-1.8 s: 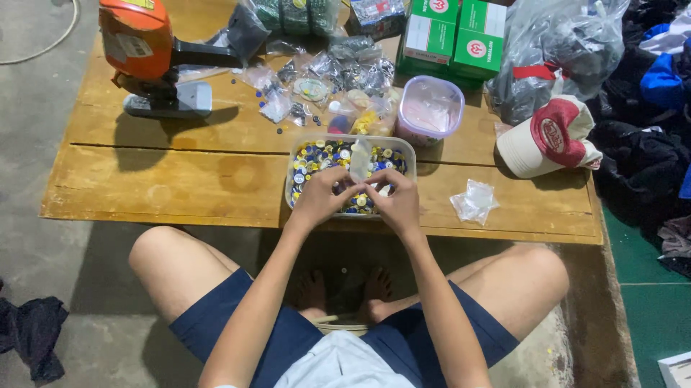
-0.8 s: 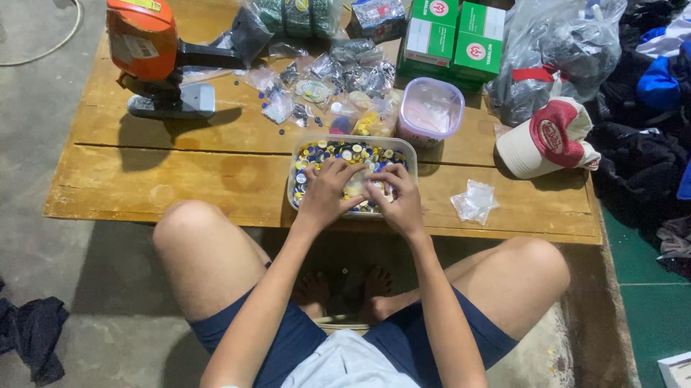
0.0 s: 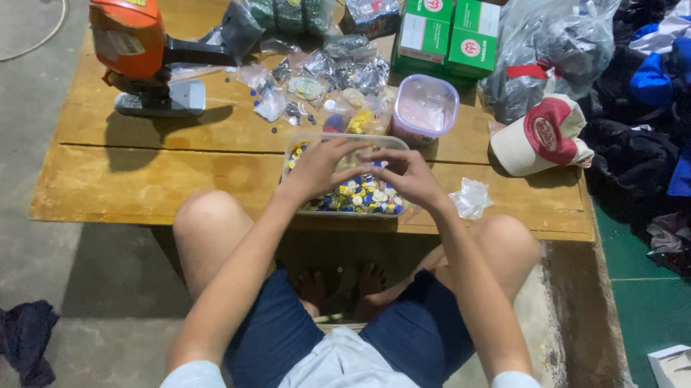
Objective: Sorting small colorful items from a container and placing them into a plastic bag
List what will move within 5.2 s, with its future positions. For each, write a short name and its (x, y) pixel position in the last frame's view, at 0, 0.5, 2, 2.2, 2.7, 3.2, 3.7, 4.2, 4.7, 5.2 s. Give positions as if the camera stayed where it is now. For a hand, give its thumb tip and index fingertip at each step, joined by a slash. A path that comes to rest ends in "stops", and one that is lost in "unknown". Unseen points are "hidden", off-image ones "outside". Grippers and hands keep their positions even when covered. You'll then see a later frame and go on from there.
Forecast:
small clear plastic bag: (357, 161) (353, 180) (346, 176) (346, 176) (349, 174) (343, 166) (341, 167) (342, 168) stops
left hand: (368, 169)/(369, 144) (359, 187)/(361, 182) (352, 191)/(349, 164) (353, 191)/(349, 165) (362, 187)/(357, 163) (358, 170)/(345, 157) (353, 165)/(342, 157) (355, 171)/(344, 160) (357, 175)/(346, 159) (359, 185)/(349, 161)
right hand: (370, 170)/(363, 156) (368, 189)/(356, 172) (360, 179)/(366, 174) (360, 176)/(365, 171) (364, 166)/(363, 161) (367, 177)/(364, 170) (365, 187)/(363, 173) (359, 185)/(356, 177) (360, 173)/(361, 163) (367, 169)/(367, 161)

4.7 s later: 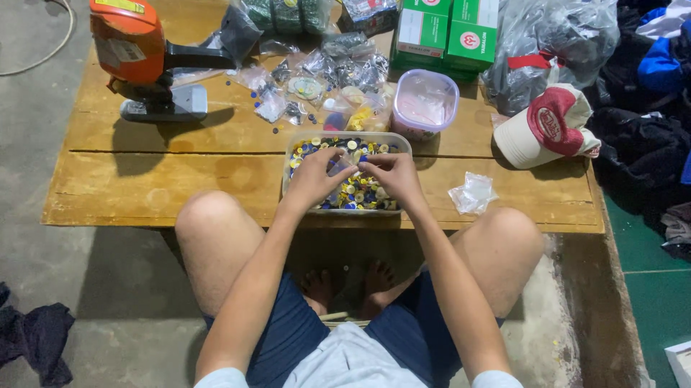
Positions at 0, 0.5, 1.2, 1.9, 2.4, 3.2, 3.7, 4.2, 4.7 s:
small clear plastic bag: (342, 165) (342, 166) (343, 167) (346, 166) (335, 157) (355, 192) (358, 194) (358, 193) (354, 181)
left hand: (355, 168)/(345, 153) (357, 178)/(348, 154) (358, 180)/(352, 156) (360, 178)/(355, 154) (352, 157)/(345, 149) (362, 201)/(365, 190) (363, 202)/(370, 195) (363, 201)/(368, 198) (361, 184)/(366, 178)
right hand: (360, 167)/(361, 157) (366, 162)/(366, 154) (364, 162)/(365, 151) (367, 164)/(358, 150) (367, 201)/(366, 194) (378, 179)/(374, 171) (382, 177)/(377, 169) (376, 182)/(371, 175) (371, 186)/(367, 179)

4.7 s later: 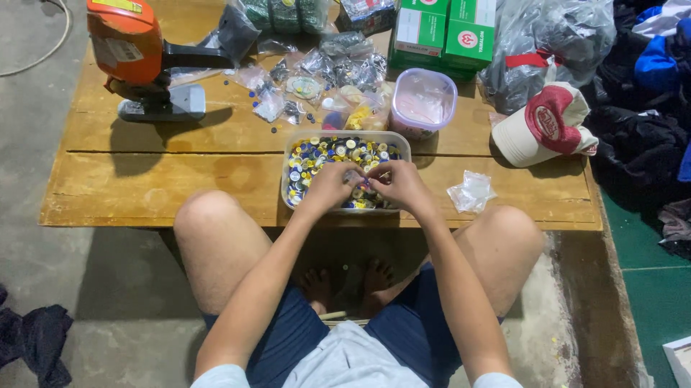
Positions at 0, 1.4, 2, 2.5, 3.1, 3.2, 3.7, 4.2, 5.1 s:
small clear plastic bag: (353, 179) (356, 169) (357, 167) (357, 174) (346, 164) (342, 158) (332, 160) (335, 164) (341, 174)
left hand: (360, 182)/(365, 176) (366, 156)/(371, 174) (355, 151)/(361, 182) (351, 144)/(366, 184) (350, 143)/(353, 169) (344, 137)/(347, 165) (344, 163)/(335, 158) (344, 167)/(335, 161) (338, 184)/(348, 172)
right hand: (370, 185)/(366, 177) (363, 167)/(362, 161) (375, 168)/(361, 156) (367, 167)/(361, 155) (369, 160)/(369, 153) (369, 172)/(368, 163) (352, 192)/(350, 182) (353, 192)/(351, 182) (357, 180)/(356, 175)

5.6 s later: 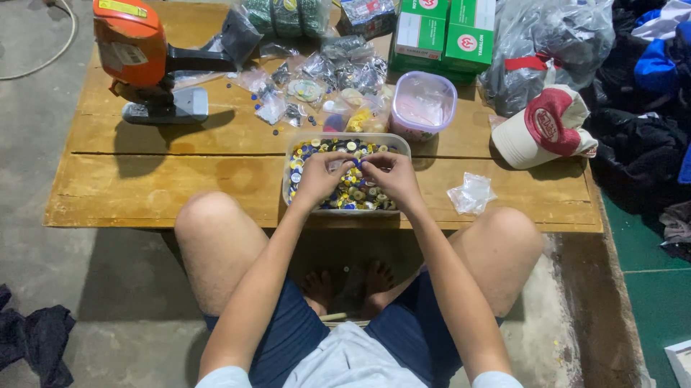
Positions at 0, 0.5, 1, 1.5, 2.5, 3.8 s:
blue button: (357, 163) (357, 164) (349, 165) (344, 169) hidden hidden
left hand: (352, 162)/(356, 156) (356, 166)/(357, 151) (353, 174)/(357, 156) (353, 179)/(360, 168) (362, 189)/(362, 169) (359, 176)/(353, 157)
right hand: (360, 166)/(361, 157) (355, 167)/(359, 157) (353, 165)/(351, 154) (352, 171)/(345, 163) (350, 175)/(350, 173) (361, 173)/(363, 171)

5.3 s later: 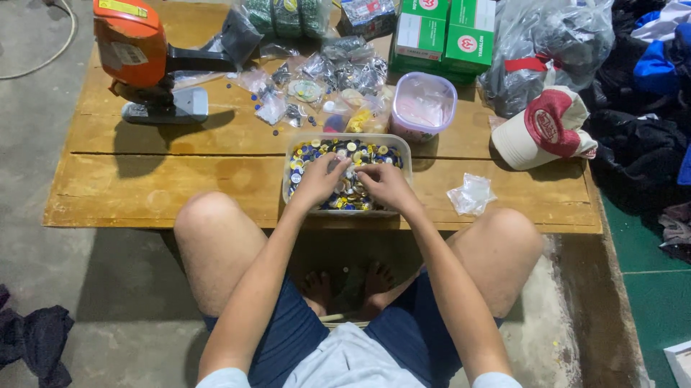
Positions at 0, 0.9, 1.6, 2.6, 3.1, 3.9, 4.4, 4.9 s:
left hand: (352, 162)/(344, 167) (353, 159)/(343, 159) (336, 179)/(337, 160) (340, 175)/(345, 165) (339, 168)/(341, 161) (352, 165)/(354, 158) (353, 165)/(353, 158) (357, 164)/(351, 148)
right hand: (360, 175)/(353, 172) (366, 176)/(355, 166) (358, 177)/(357, 174) (355, 183)/(354, 180) (356, 183)/(356, 178) (351, 168)/(353, 157) (356, 163)/(353, 156) (365, 159)/(366, 152)

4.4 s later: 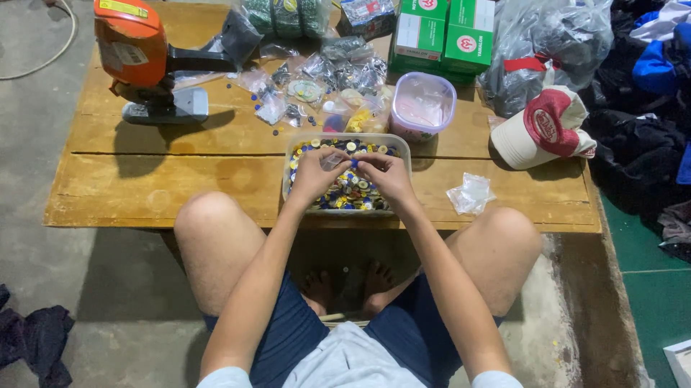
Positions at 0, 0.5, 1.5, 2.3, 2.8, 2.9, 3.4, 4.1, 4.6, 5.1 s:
small clear plastic bag: (333, 162) (341, 161) (356, 171) (325, 153) (330, 179) (330, 178) (331, 184) (331, 178) (330, 175) (332, 171)
left hand: (352, 164)/(352, 158) (356, 163)/(350, 148) (358, 188)/(369, 173) (337, 167)/(332, 148) (330, 188)/(336, 177) (326, 183)/(335, 176) (329, 196)/(334, 182) (328, 181)/(334, 173) (329, 179)/(333, 170) (330, 177)/(335, 164)
right hand: (355, 162)/(352, 156) (364, 159)/(365, 152) (364, 176)/(353, 164) (368, 179)/(366, 174) (364, 174)/(366, 177) (358, 173)/(362, 172) (343, 196)/(341, 190) (346, 192)/(344, 189) (343, 197)/(341, 188) (347, 180)/(344, 176)

